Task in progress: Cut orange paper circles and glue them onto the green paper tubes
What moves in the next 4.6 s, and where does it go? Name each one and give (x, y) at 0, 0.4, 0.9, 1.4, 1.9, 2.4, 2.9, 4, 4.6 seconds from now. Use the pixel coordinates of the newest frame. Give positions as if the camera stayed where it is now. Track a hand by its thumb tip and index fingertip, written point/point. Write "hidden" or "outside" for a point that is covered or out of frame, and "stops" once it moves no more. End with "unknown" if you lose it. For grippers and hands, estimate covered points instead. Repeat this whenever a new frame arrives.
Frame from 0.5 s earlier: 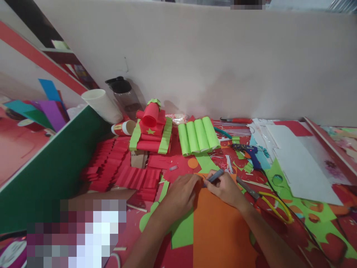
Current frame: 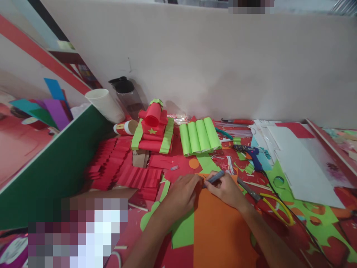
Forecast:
gray marker pen: (216, 176) (214, 178) (214, 180) (213, 182) (222, 178) (225, 171) (210, 175) stops
left hand: (191, 193)/(201, 191) (191, 192)/(200, 190) (192, 191)/(201, 189) (192, 191)/(203, 181) (191, 192)/(203, 183) (205, 204)/(207, 194) (213, 210)/(211, 192) (213, 209)/(210, 192) (210, 207)/(209, 193)
right hand: (206, 183)/(208, 188) (204, 184)/(203, 187) (203, 186)/(201, 187) (203, 187)/(200, 186) (210, 181)/(209, 183) (212, 173)/(213, 175) (203, 176)/(204, 179) (202, 177)/(202, 181) (203, 176)/(202, 177)

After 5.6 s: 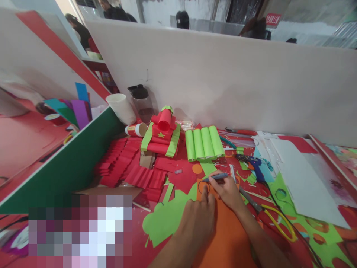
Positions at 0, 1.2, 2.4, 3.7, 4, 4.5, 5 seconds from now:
gray marker pen: (215, 177) (219, 177) (221, 175) (222, 174) (222, 174) (239, 173) (226, 175)
small translucent pen cap: (178, 172) (178, 172) (178, 172) (178, 172) (178, 172) (178, 172) (186, 174)
small orange paper circle: hidden hidden hidden (188, 192) (186, 191) (181, 189) (181, 189)
left hand: (210, 214)/(210, 199) (209, 213)/(209, 201) (205, 213)/(208, 201) (191, 200)/(191, 198) (183, 192)/(186, 191) (171, 192)/(177, 187) (182, 173)/(184, 169)
right hand: (209, 178)/(209, 181) (212, 177)/(214, 182) (213, 174)/(213, 177) (218, 174)/(217, 177) (218, 174)/(216, 176) (238, 171)/(227, 165) (228, 179)/(222, 174)

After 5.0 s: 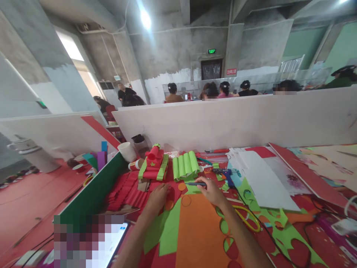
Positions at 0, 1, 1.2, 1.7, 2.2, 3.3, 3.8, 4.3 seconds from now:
orange paper sheet: (200, 233) (200, 233) (200, 233) (200, 233) (200, 233) (205, 200) (202, 194) (199, 195)
gray marker pen: (197, 184) (192, 190) (192, 189) (217, 184) hidden hidden hidden hidden
red and yellow handled scissors: (242, 214) (242, 214) (242, 214) (242, 214) (242, 214) hidden (233, 185) (226, 192)
small translucent pen cap: (171, 191) (181, 191) (183, 189) hidden hidden hidden hidden hidden
left hand: (168, 190)/(171, 189) (182, 193)/(184, 187) (182, 192)/(184, 185) (183, 203)/(186, 197) (183, 205)/(186, 199) (175, 179)/(170, 179) unknown
right hand: (198, 186)/(194, 184) (195, 192)/(191, 191) (195, 191)/(190, 190) (222, 184)/(216, 184) (220, 190)/(217, 190) unknown

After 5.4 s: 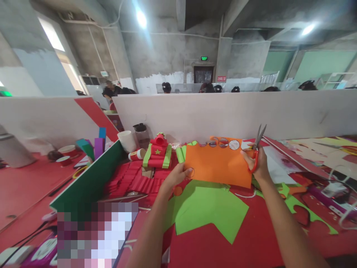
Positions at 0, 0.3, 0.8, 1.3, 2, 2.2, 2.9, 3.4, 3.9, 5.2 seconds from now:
orange paper sheet: (218, 164) (219, 165) (195, 137) (201, 142) (211, 153) (212, 152) (211, 144) (204, 138) (204, 138) (192, 151)
red and yellow handled scissors: (256, 149) (258, 150) (226, 169) (208, 181) (206, 178) (206, 177) (209, 173) (210, 173) (209, 178) (209, 179)
left hand: (196, 170)/(192, 172) (197, 169)/(193, 170) (182, 154)/(180, 156) (185, 156)/(181, 155) (194, 159)/(190, 159) (192, 160)/(189, 160) (194, 161)/(185, 146) (195, 161)/(193, 151) stops
right hand: (242, 152)/(249, 147) (243, 151)/(251, 147) (226, 167)/(216, 165) (202, 179)/(204, 185) (201, 175)/(198, 179) (200, 175)/(199, 179) (203, 173)/(202, 174) (205, 175)/(203, 175) (205, 174)/(199, 176) (199, 177)/(200, 176)

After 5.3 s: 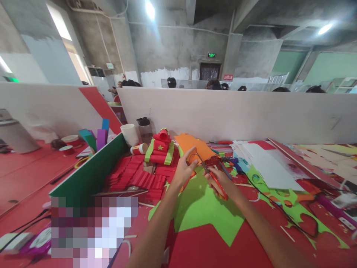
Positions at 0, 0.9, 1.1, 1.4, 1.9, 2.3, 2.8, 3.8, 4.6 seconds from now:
left hand: (200, 159)/(197, 148) (200, 161)/(196, 147) (200, 161)/(197, 147) (201, 161)/(198, 148) (202, 164)/(198, 148) (201, 164)/(198, 148) (200, 162)/(197, 147) (194, 156)/(184, 139) (195, 154)/(189, 143)

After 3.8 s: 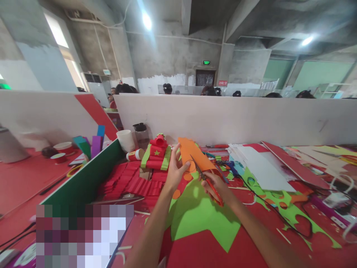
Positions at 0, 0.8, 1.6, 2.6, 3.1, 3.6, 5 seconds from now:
right hand: (200, 182)/(198, 182) (202, 182)/(198, 180) (202, 185)/(201, 180) (203, 186)/(197, 168) (209, 184)/(195, 174) (206, 184)/(195, 178) (208, 180)/(199, 180)

